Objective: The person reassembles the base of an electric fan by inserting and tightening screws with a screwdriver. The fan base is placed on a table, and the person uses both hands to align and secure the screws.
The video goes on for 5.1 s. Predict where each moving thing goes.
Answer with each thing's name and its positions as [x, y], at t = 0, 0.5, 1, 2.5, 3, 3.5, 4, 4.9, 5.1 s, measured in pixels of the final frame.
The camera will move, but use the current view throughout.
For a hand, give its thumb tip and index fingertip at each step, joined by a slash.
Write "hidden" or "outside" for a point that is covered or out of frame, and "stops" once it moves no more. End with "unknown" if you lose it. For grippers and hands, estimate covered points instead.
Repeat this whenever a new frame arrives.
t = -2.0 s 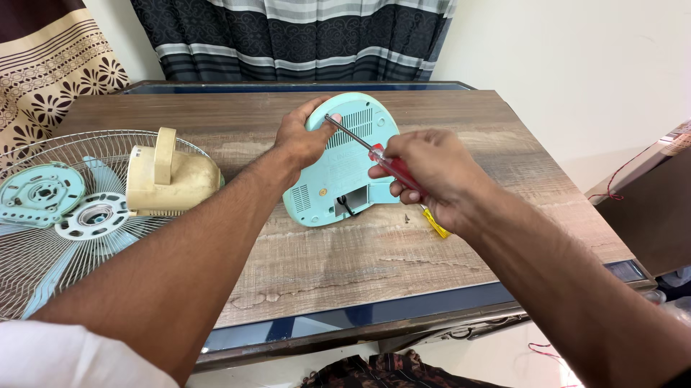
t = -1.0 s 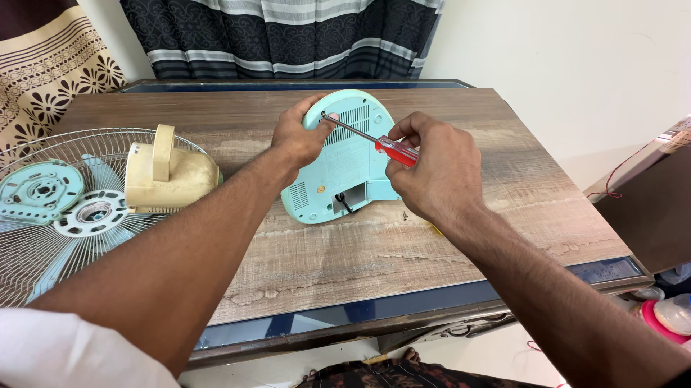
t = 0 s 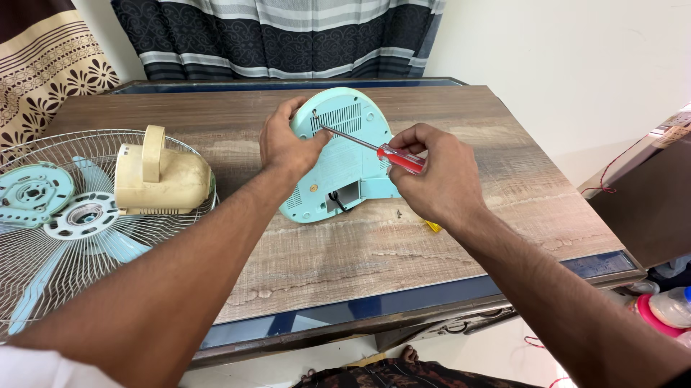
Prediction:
red-handled screwdriver: [381, 152] [375, 161] [347, 208] [339, 241] [343, 234] stops
left hand: [328, 138]/[303, 104] [313, 162]/[304, 171] [307, 208]/[311, 219] [306, 245]/[306, 257] [309, 222]/[302, 228] [300, 128]/[267, 93] [318, 122]/[307, 101] [326, 126]/[315, 106] [340, 137]/[333, 122]
right hand: [398, 171]/[399, 151] [385, 180]/[386, 159] [364, 225]/[360, 208] [363, 250]/[357, 231] [358, 225]/[359, 214] [319, 123]/[322, 132] [318, 118]/[327, 129] [324, 117]/[330, 124] [338, 128]/[341, 135]

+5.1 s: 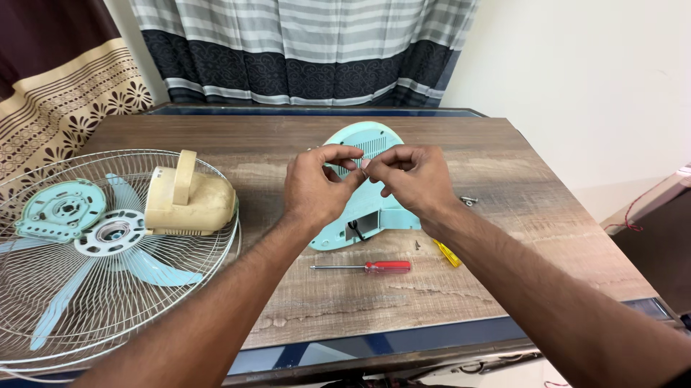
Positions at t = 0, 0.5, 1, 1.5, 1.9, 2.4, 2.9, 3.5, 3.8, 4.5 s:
small metal screw: hidden [402, 188] [439, 192] [468, 189] [478, 197] hidden hidden hidden hidden hidden
left hand: [369, 175]/[362, 160] [400, 189]/[397, 188] [443, 195]/[437, 195] [476, 191]/[469, 192] [484, 197]/[479, 197] [455, 202]/[454, 200] [447, 205]/[446, 203] [449, 203]/[447, 202] [451, 206]/[450, 203] [477, 191]/[470, 193]
right hand: [367, 166]/[369, 173] [407, 194]/[411, 197] [451, 197]/[452, 193] [486, 191]/[483, 189] [496, 198]/[492, 195] [472, 211]/[464, 202] [461, 210]/[456, 202] [463, 213]/[458, 209] [467, 212]/[462, 208] [492, 195]/[485, 188]

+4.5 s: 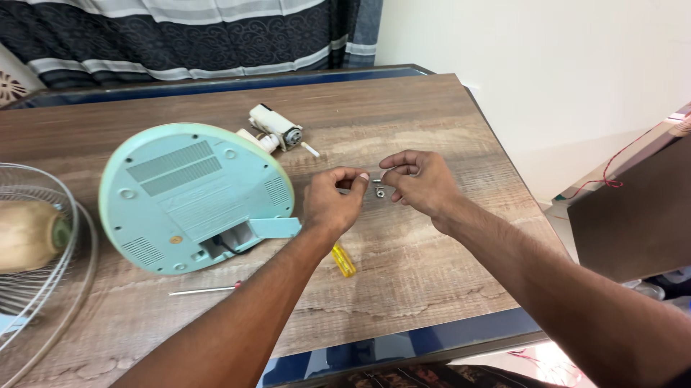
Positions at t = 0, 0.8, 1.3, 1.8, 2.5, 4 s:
red-handled screwdriver: [227, 288] [227, 288] [246, 297] [241, 297] [194, 263] [298, 213]
left hand: [366, 177]/[364, 178] [244, 257]/[243, 255] [244, 306]/[238, 304] [242, 311]/[239, 305] [201, 282]/[198, 259] [300, 216]/[299, 217]
right hand: [386, 181]/[383, 171] [267, 244]/[270, 232] [268, 308]/[270, 283] [269, 304]/[267, 285] [220, 313]/[232, 280] [306, 231]/[300, 251]

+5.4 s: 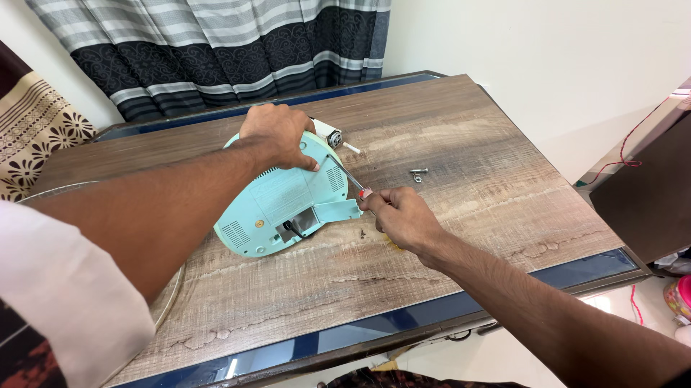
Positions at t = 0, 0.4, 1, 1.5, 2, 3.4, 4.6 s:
red-handled screwdriver: [362, 191] [360, 190] [361, 186] [361, 188] [358, 179] [354, 188] [344, 176]
left hand: [317, 175]/[311, 138] [319, 175]/[313, 137] [318, 175]/[312, 138] [317, 177]/[311, 138] [315, 172]/[307, 136] [340, 176]/[348, 174] [335, 170]/[346, 160]
right hand: [371, 200]/[364, 215] [367, 191]/[355, 210] [373, 181]/[351, 204] [366, 182]/[364, 209] [361, 185]/[369, 205] [382, 195]/[366, 219] [356, 197]/[372, 190]

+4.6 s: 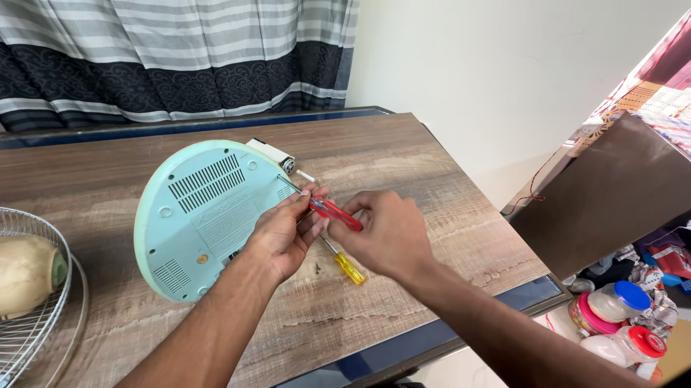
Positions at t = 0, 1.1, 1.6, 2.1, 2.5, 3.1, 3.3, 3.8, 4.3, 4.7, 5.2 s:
left hand: [303, 194]/[315, 184] [311, 198]/[324, 192] [312, 196]/[323, 191] [315, 194]/[325, 190] stops
right hand: [332, 226]/[347, 219] [343, 215]/[351, 244] [338, 228]/[352, 219] [368, 201]/[338, 240] [358, 208]/[342, 238] [352, 232]/[361, 217] [348, 221]/[358, 224] [368, 206]/[346, 243] [359, 210]/[352, 240] [360, 230]/[370, 217] [356, 192]/[361, 219]

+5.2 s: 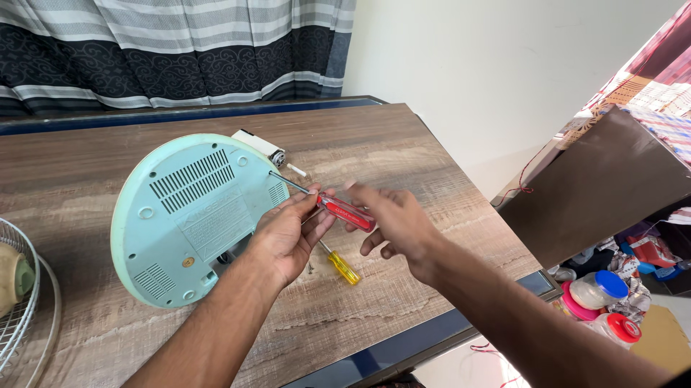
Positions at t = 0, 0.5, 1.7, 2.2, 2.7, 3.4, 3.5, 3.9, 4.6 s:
right hand: [352, 190]/[356, 217] [366, 205]/[332, 233] [344, 211]/[363, 185] [371, 194]/[339, 231] [355, 206]/[351, 222] [353, 206]/[364, 205] [378, 190]/[362, 219] [371, 205]/[351, 233] [361, 231]/[363, 205]

